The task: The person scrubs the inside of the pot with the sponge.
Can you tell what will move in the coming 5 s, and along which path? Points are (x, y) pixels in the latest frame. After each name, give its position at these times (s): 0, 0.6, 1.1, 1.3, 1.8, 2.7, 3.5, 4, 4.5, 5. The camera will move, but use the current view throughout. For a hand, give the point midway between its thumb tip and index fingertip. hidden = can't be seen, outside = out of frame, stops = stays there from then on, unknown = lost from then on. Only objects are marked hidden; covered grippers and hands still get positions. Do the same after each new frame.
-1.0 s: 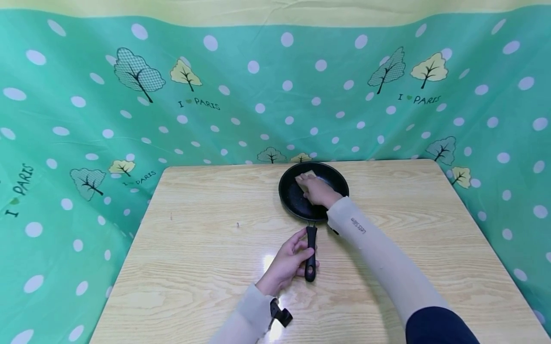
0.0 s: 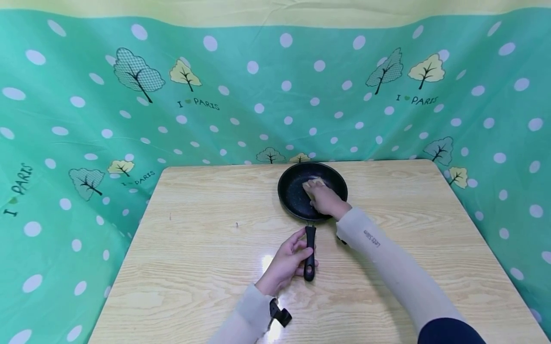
yellow-green scrubbing sponge: (312, 185) (306, 188) (298, 187) (297, 185) (300, 179) (313, 178) (312, 186) (307, 189) (298, 187) (297, 182)
right hand: (305, 194) (295, 199) (288, 196) (286, 194) (290, 188) (303, 187) (303, 195) (296, 199) (287, 197) (288, 191)

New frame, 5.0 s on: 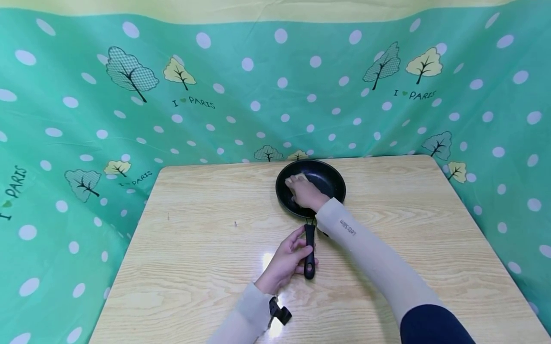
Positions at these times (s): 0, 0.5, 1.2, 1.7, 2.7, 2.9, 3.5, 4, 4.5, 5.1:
yellow-green scrubbing sponge: (295, 180) (302, 175) (313, 177) (310, 183) (306, 185) (305, 184) (323, 171) (362, 171) (374, 182) (373, 185)
right hand: (286, 189) (292, 184) (302, 186) (300, 192) (297, 194) (297, 193) (316, 179) (354, 175) (367, 186) (367, 189)

